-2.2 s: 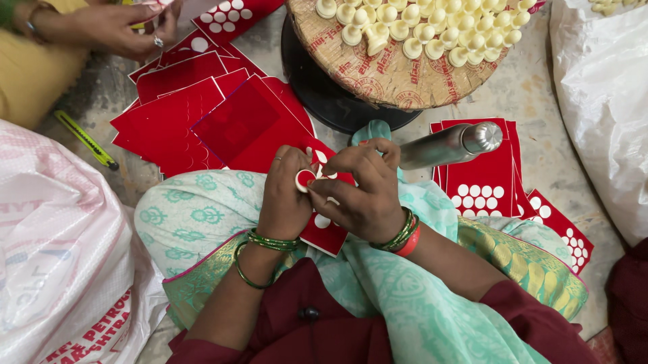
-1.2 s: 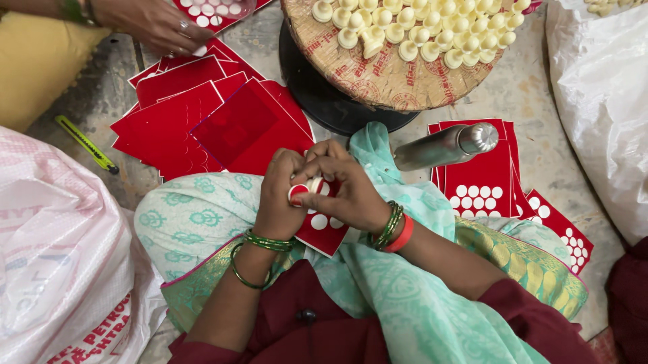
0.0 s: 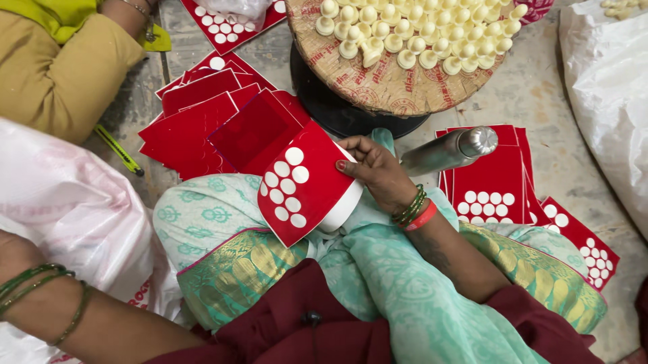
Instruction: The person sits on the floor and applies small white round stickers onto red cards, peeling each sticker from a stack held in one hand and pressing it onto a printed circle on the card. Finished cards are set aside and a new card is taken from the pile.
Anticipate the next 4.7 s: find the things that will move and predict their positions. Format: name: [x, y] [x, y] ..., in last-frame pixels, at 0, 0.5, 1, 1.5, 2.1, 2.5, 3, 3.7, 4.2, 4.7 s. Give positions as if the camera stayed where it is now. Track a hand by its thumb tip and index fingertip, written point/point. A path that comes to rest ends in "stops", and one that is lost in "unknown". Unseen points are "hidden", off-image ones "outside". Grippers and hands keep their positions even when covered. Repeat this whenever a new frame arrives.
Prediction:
red sticker sheet with white circles: [307, 184] [323, 178] [313, 160] [297, 141] [288, 95] [296, 118] [300, 153] [298, 174] [299, 179] [307, 177]
pair of cream chess pawns: [402, 49] [402, 49] [402, 49] [394, 38] [255, 135] [237, 151] [249, 151] [262, 164] [268, 166] [275, 164]
left hand: outside [319, 171]/[305, 124] [293, 153]/[291, 143] [277, 135]/[279, 121] [259, 159]/[257, 111] [250, 134]/[273, 127] [271, 139]/[280, 149] [295, 163]/[288, 157] [298, 162]/[289, 156] [301, 160]/[291, 149]
right hand: [339, 164]/[335, 148] [360, 149]/[358, 131] [392, 46]/[393, 17] [389, 44]/[401, 24] [260, 137]/[258, 123] [258, 163]/[253, 142] [315, 122]/[320, 87] [302, 170]/[302, 138] [305, 175]/[299, 156] [315, 161]/[311, 148]

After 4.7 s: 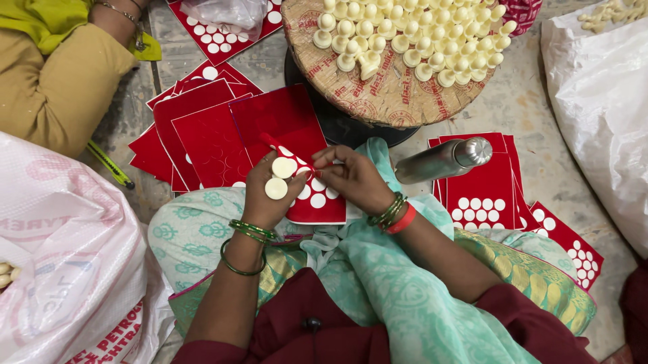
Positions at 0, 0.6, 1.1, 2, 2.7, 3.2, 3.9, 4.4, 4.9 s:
red sticker sheet with white circles: [312, 190] [321, 178] [323, 179] [329, 180] [324, 173] [318, 178] [308, 172] [316, 191] [329, 200]
pair of cream chess pawns: [279, 178] [294, 185] [296, 188] [293, 194] [278, 187] [275, 181] [269, 179] [264, 175] [307, 205]
left hand: [307, 174]/[295, 163] [319, 185]/[318, 176] [316, 191]/[318, 178] [313, 198]/[314, 182] [314, 192]/[310, 167] [317, 185]/[300, 187] [309, 176]/[288, 186] [301, 174]/[281, 184] [329, 188]/[319, 183]
right hand: [320, 174]/[315, 161] [324, 176]/[327, 169] [308, 185]/[313, 185] [301, 185]/[305, 180] [346, 150]/[358, 126] [341, 150]/[348, 127] [326, 188]/[335, 145] [329, 190]/[330, 161] [337, 185]/[333, 175]

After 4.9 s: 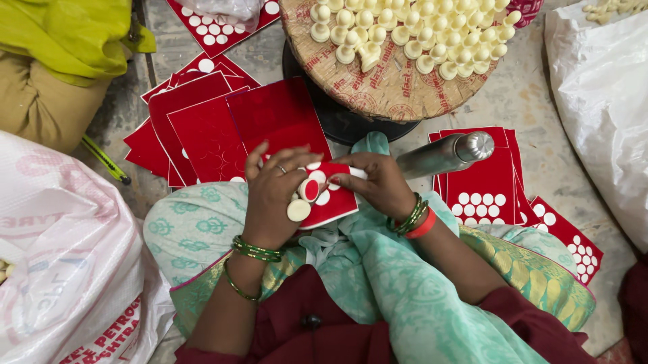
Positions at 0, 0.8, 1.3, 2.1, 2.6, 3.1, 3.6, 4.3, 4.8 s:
red sticker sheet with white circles: [326, 195] [313, 207] [315, 212] [318, 219] [317, 222] [318, 226] [320, 223] [323, 216] [316, 223]
pair of cream chess pawns: [304, 200] [281, 179] [286, 181] [305, 189] [305, 192] [310, 197] [305, 194] [304, 185] [306, 187]
left hand: [326, 183]/[316, 178] [310, 186]/[302, 179] [315, 191]/[308, 185] [325, 198]/[315, 185] [326, 202]/[315, 193] [327, 206]/[315, 195] [326, 204]/[315, 193] [324, 194]/[313, 182] [318, 197]/[314, 186]
right hand: [334, 179]/[331, 169] [325, 193]/[321, 174] [332, 196]/[326, 187] [341, 206]/[338, 198] [344, 209]/[338, 200] [342, 208]/[342, 205] [343, 202]/[337, 197] [337, 193]/[337, 181] [311, 206]/[306, 200]

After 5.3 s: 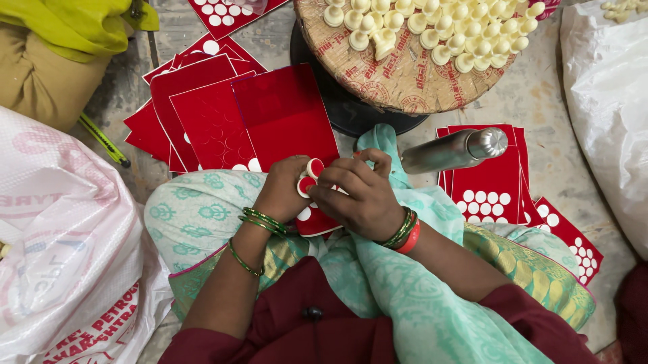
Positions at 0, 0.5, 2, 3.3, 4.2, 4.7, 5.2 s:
red sticker sheet with white circles: [319, 215] [319, 215] [327, 197] [330, 167] [326, 161] [322, 155] [307, 143]
pair of cream chess pawns: [311, 178] [311, 177] [189, 172] hidden hidden hidden hidden
left hand: [321, 190]/[318, 177] [322, 186]/[317, 176] [228, 164]/[218, 144] [334, 184]/[332, 168] [328, 179]/[325, 158] [312, 164]/[301, 114] [306, 145]/[302, 121]
right hand: [318, 198]/[312, 190] [316, 200]/[313, 193] [341, 186]/[334, 165] [358, 161]/[356, 140] [343, 149]/[350, 142] [370, 56]/[389, 22] [375, 64]/[388, 54]

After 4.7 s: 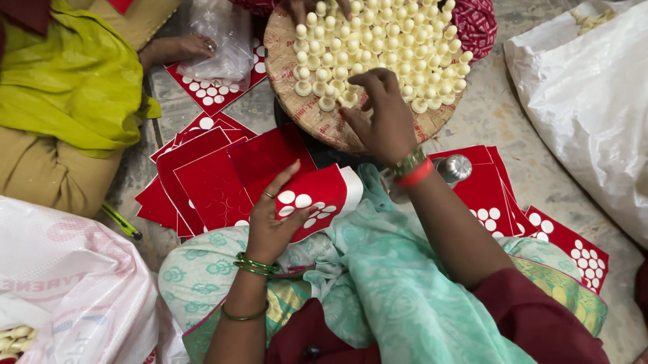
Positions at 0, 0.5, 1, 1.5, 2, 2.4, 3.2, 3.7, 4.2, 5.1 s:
red sticker sheet with white circles: [316, 199] [301, 191] [315, 223] [318, 226] [322, 215] [320, 213] [317, 200] [310, 205] [304, 207] [319, 233]
pair of cream chess pawns: [348, 99] [355, 108] [296, 187] [296, 184] [289, 193] [277, 196] [257, 204] [294, 229] [284, 218] [291, 223]
left hand: [308, 209]/[292, 167] [301, 193]/[294, 172] [298, 207]/[299, 215] [305, 204]/[311, 216] [302, 198]/[316, 203] [297, 195]/[309, 188] [271, 197]/[268, 184] [310, 204]/[289, 214] [311, 203]/[288, 211] [319, 220]/[308, 214]
right hand: [343, 112]/[353, 84] [350, 116]/[358, 107] [315, 206]/[302, 192] [323, 205]/[301, 187] [308, 215]/[311, 199] [334, 194]/[336, 167] [336, 200]/[339, 176] [331, 201]/[335, 184] [330, 202]/[323, 192] [336, 217]/[334, 208]

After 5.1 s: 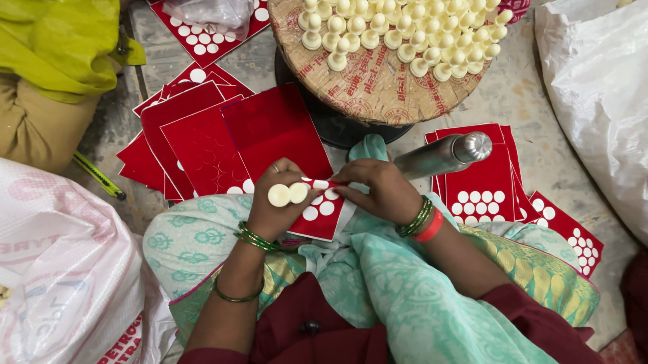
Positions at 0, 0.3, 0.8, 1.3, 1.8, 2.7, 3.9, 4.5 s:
red sticker sheet with white circles: [318, 207] [324, 213] [331, 222] [320, 226] [320, 225] [328, 223] [319, 178] [326, 180]
pair of cream chess pawns: [288, 194] [296, 203] [300, 213] [295, 186] [299, 186] [303, 198] [272, 193] [278, 194]
left hand: [319, 193]/[307, 186] [328, 201]/[314, 197] [334, 214]/[317, 208] [316, 197]/[311, 187] [319, 190]/[312, 187] [329, 199]/[318, 193] [309, 189]/[304, 185] [316, 193]/[308, 191]
right hand: [338, 192]/[336, 182] [347, 200]/[342, 195] [354, 201]/[348, 203] [318, 196]/[316, 199] [313, 196]/[309, 192] [317, 186]/[316, 185] [359, 154]/[367, 138] [351, 169]/[349, 152]

